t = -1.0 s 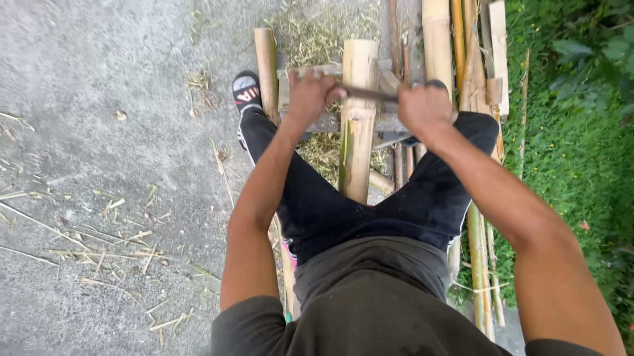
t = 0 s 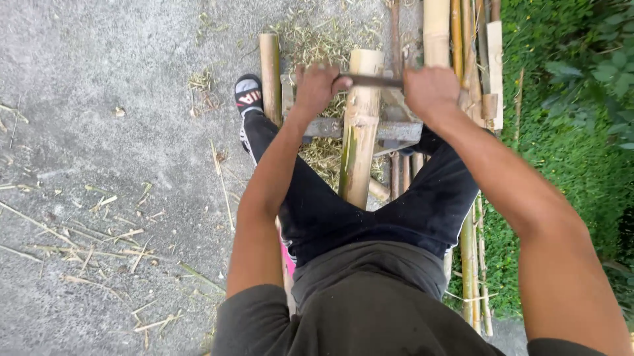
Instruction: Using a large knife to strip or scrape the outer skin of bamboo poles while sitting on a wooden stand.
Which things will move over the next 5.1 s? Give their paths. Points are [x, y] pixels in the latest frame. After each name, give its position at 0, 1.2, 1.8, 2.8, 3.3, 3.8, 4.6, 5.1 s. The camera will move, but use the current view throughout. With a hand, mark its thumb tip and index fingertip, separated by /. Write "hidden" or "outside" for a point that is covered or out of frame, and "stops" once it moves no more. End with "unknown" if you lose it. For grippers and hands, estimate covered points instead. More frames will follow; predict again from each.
large knife with wooden handle: [381, 82] [382, 59] [382, 89] [379, 82] [379, 97] [377, 100] [380, 141] [379, 133]
left hand: [350, 74]/[336, 73] [342, 60]/[332, 54] [345, 93]/[335, 84] [345, 78]/[336, 71] [341, 94]/[333, 84] [344, 104]/[337, 94] [352, 133]/[356, 124] [347, 130]/[348, 113]
right hand: [415, 83]/[414, 82] [415, 64]/[414, 57] [413, 102]/[411, 100] [406, 85]/[406, 81] [407, 96]/[406, 94] [408, 116]/[409, 110] [293, 191]/[308, 180] [313, 194]/[316, 181]

